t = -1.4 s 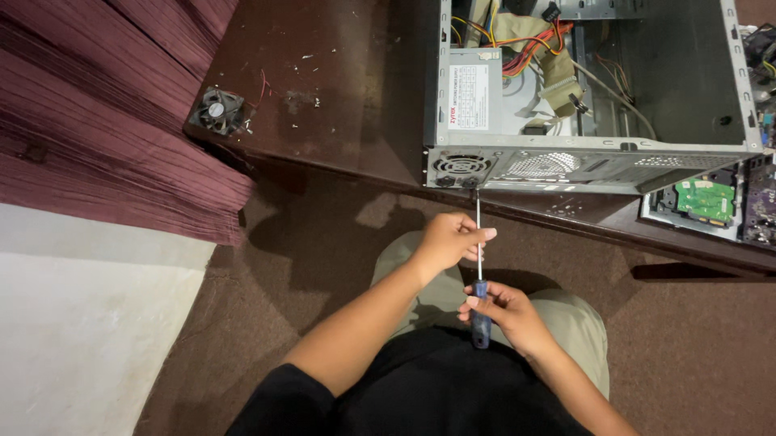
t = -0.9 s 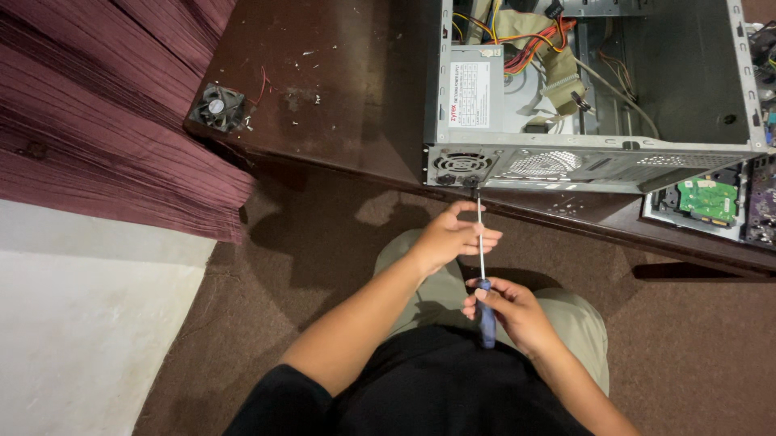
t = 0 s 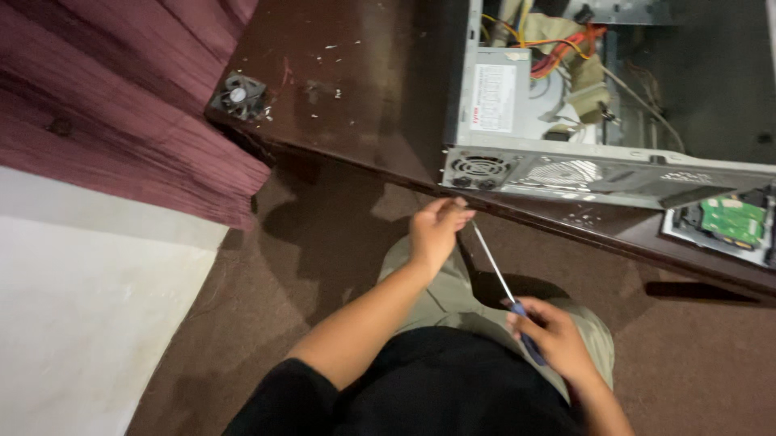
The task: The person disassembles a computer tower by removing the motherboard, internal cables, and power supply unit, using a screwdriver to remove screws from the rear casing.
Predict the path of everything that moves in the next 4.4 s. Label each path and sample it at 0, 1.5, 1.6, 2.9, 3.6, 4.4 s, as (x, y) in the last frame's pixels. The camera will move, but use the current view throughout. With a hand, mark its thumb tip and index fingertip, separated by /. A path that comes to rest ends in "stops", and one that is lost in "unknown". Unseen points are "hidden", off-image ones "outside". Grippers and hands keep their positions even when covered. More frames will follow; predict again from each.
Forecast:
blue-handled screwdriver: (514, 305) (454, 284) (454, 284) (507, 279) (503, 282) (510, 290)
left hand: (463, 202)/(465, 201) (454, 202)/(458, 196) (455, 205)/(458, 198) (512, 204)/(496, 184) (521, 191)/(521, 181) (538, 195)/(542, 182)
right hand: (508, 313)/(501, 307) (448, 282)/(438, 282) (446, 282)/(437, 282) (499, 294)/(486, 289) (501, 298)/(481, 283) (498, 316)/(492, 293)

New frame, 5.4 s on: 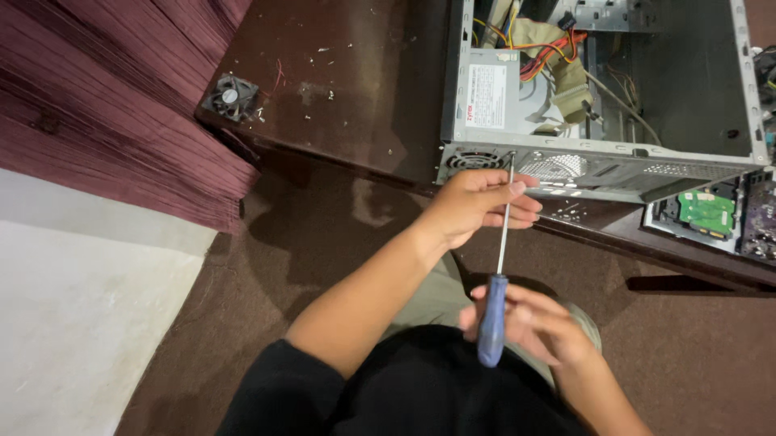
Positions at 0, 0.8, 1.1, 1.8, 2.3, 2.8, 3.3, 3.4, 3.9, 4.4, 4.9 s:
blue-handled screwdriver: (498, 282) (505, 280) (504, 285) (502, 284) (513, 284) (517, 285) (512, 286) (518, 285) (516, 284) (502, 284) (510, 282)
left hand: (523, 188)/(537, 187) (522, 200)/(528, 191) (516, 198)/(532, 181) (518, 191)/(532, 184) (522, 189)/(528, 185) (524, 194)/(535, 190) (521, 192)/(537, 182) (524, 193)/(534, 185) (519, 190)/(530, 176) (514, 192)/(520, 175) (520, 184)/(525, 183)
right hand: (517, 309)/(474, 294) (497, 295)/(485, 301) (512, 319)/(482, 301) (513, 315)/(470, 292) (507, 309)/(499, 304) (498, 317)/(508, 307) (511, 313)/(499, 300) (498, 314)/(507, 300) (520, 312)/(494, 301) (515, 301)/(480, 291) (502, 287)/(490, 302)

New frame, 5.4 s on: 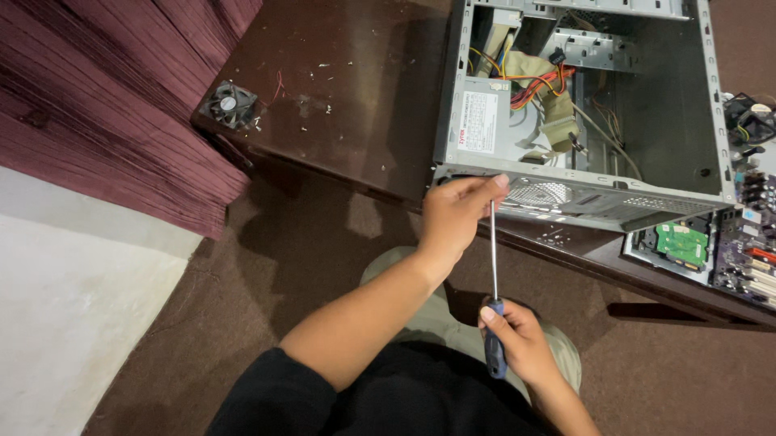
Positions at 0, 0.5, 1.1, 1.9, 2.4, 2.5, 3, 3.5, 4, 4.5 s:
blue-handled screwdriver: (495, 305) (504, 323) (488, 330) (429, 288) (432, 279) (432, 278) (434, 277) (435, 282) (436, 298) (431, 294)
left hand: (505, 178)/(508, 188) (495, 184)/(499, 189) (347, 156)/(338, 163) (435, 218)/(450, 200) (437, 212)/(447, 194) (437, 212)/(447, 194) (438, 212)/(445, 194) (440, 210)/(445, 194) (442, 203)/(458, 191) (450, 208)/(467, 199)
right hand: (483, 308)/(482, 329) (493, 328)/(491, 346) (477, 338)/(489, 355) (419, 301)/(417, 312) (424, 290)/(425, 302) (425, 290)/(425, 302) (427, 288)/(427, 299) (428, 294)/(420, 303) (442, 324)/(421, 320) (413, 314)/(416, 314)

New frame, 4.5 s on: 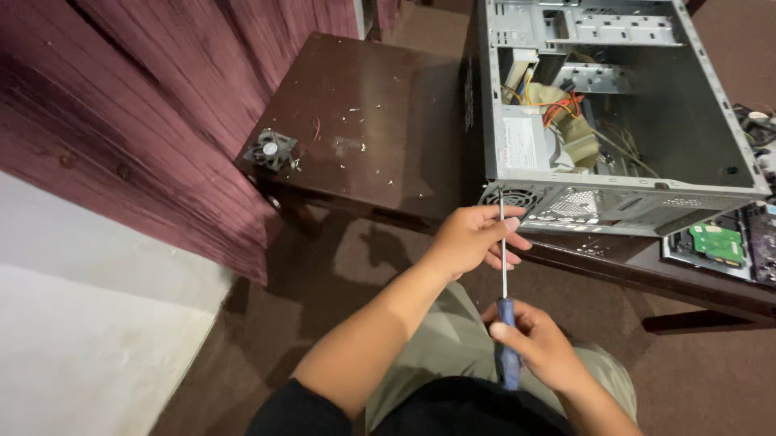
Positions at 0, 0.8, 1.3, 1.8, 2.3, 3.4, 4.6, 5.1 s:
left hand: (515, 221)/(525, 213) (507, 223)/(515, 215) (522, 223)/(525, 222) (517, 223)/(513, 228) (511, 230)/(519, 217) (510, 214)/(525, 208) (513, 222)/(513, 222) (519, 221)/(517, 224)
right hand: (492, 326)/(491, 327) (520, 322)/(470, 306) (500, 336)/(497, 323) (492, 350)/(505, 329) (519, 344)/(494, 339) (554, 329)/(495, 324) (515, 341)/(490, 324) (491, 350)/(506, 332)

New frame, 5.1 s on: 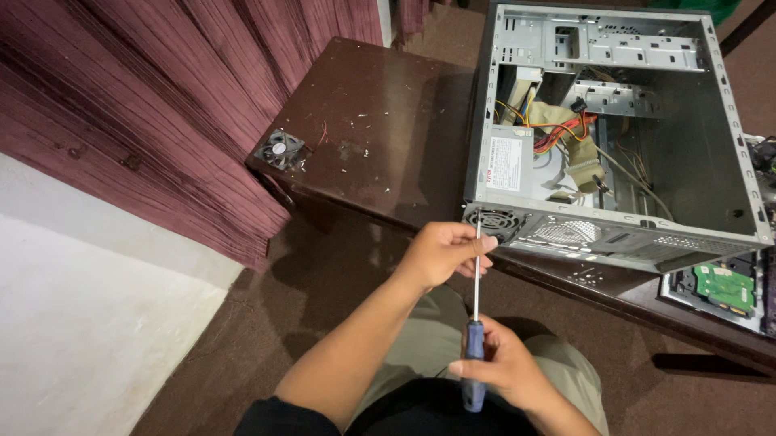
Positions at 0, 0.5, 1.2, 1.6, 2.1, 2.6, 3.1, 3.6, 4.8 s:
blue-handled screwdriver: (475, 327) (468, 327) (470, 324) (472, 327) (472, 326) (518, 360) (525, 363) (540, 374) (544, 378)
small metal screw: (479, 212) (477, 214) (479, 210) (478, 212) (478, 215) (385, 194) (397, 195) hidden hidden
left hand: (492, 243)/(494, 245) (483, 233)/(490, 232) (492, 230)/(489, 234) (483, 231)/(496, 230) (477, 214)/(482, 217) (391, 203)/(383, 208) (402, 205)/(392, 206) (505, 180)/(511, 142) (516, 203)/(547, 111)
right hand: (450, 367)/(468, 351) (463, 368)/(453, 352) (459, 355)/(452, 344) (460, 345)/(453, 339) (459, 344)/(455, 338) (509, 372)/(501, 367) (516, 375)/(510, 373) (528, 381)/(529, 390) (530, 386)/(529, 390)

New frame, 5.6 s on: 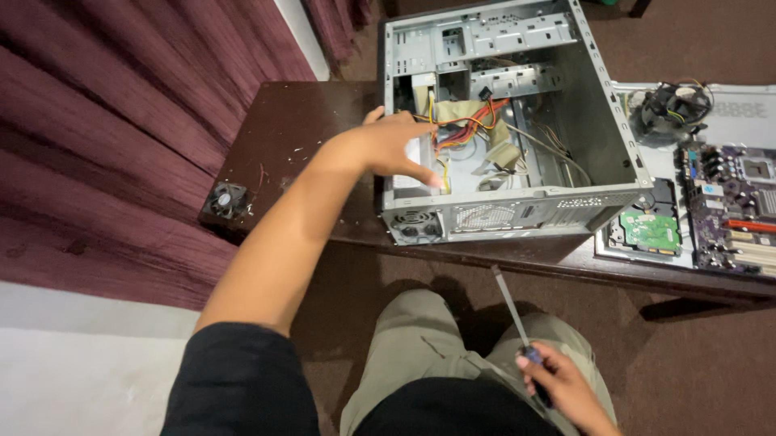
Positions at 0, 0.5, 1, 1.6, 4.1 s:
blue-handled screwdriver: (530, 352) (655, 278) (645, 168) hidden hidden
open computer tower case: (504, 119) (504, 119) (490, 125) (479, 118) (479, 142)
gray power supply unit: (415, 160) (403, 167) (403, 167) (383, 150) (398, 197)
left hand: (437, 187)/(436, 129) (355, 228)/(353, 213) (411, 328)/(414, 315) (399, 251)/(374, 214) (265, 246)/(262, 251)
right hand: (519, 359)/(519, 367) (635, 288)/(638, 295) (647, 190)/(630, 197) (592, 206)/(592, 201) (448, 146)/(438, 153)

